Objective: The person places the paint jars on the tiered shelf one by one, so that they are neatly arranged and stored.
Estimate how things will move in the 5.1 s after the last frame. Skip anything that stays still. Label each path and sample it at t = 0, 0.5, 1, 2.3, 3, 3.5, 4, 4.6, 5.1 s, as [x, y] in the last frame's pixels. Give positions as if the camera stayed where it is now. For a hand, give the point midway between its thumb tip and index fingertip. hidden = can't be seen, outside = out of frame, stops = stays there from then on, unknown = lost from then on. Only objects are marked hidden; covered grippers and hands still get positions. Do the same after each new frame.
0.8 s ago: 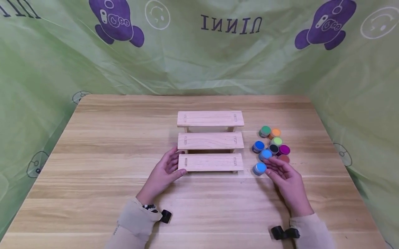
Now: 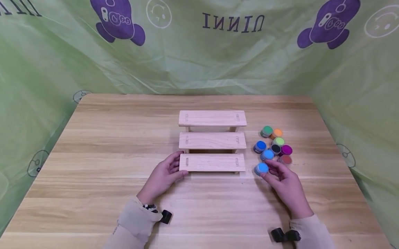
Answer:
light blue paint jar: [262, 169] [262, 169] [263, 168] [246, 152] [234, 146] [219, 140] [210, 132] [197, 125] [190, 121]
right hand: [264, 166] [264, 167] [266, 165] [247, 152] [236, 145] [218, 139] [209, 132] [196, 124] [190, 121]

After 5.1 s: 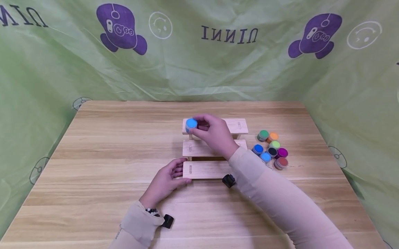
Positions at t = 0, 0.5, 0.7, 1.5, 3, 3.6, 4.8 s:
right hand: [191, 125] [189, 121] [190, 120] [195, 121] [230, 142] [240, 147] [269, 150]

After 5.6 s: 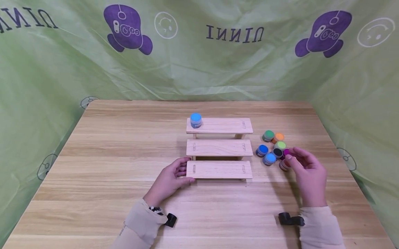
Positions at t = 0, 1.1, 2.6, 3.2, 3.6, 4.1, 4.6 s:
reddish-brown paint jar: [285, 165] [285, 165] [286, 164] [288, 162] [291, 159] [291, 158] [287, 158]
right hand: [291, 152] [294, 156] [287, 163] [290, 161] [292, 159] [292, 157] [288, 157]

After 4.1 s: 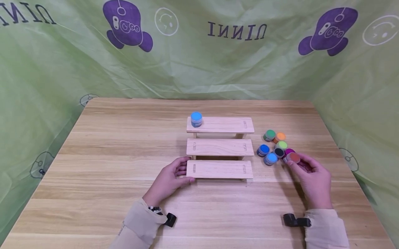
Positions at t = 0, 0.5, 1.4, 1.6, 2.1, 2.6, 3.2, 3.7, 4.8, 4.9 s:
reddish-brown paint jar: [292, 159] [289, 159] [267, 150] [263, 148] [256, 142] [250, 135] [244, 130] [236, 127] [225, 122] [224, 122]
right hand: [294, 157] [289, 157] [268, 149] [264, 146] [257, 140] [249, 134] [244, 130] [235, 127] [224, 121] [224, 120]

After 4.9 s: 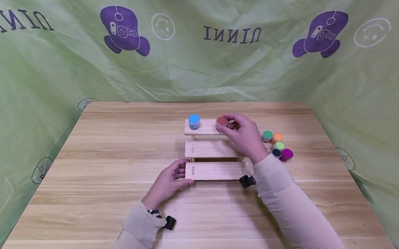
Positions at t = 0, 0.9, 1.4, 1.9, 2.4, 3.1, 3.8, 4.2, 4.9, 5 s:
right hand: [221, 122] [220, 120] [225, 125] [231, 128] [236, 131] [243, 134] [248, 133] [249, 134] [256, 133] [259, 132]

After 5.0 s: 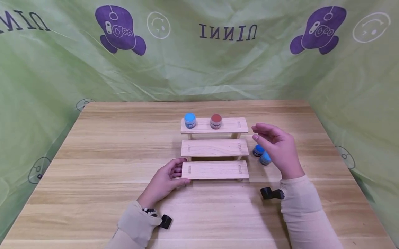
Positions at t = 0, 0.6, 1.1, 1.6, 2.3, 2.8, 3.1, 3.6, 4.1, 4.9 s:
right hand: [256, 131] [271, 128] [283, 130] [291, 135] [289, 145] [288, 149] [287, 152] [287, 153] [289, 152] [289, 149]

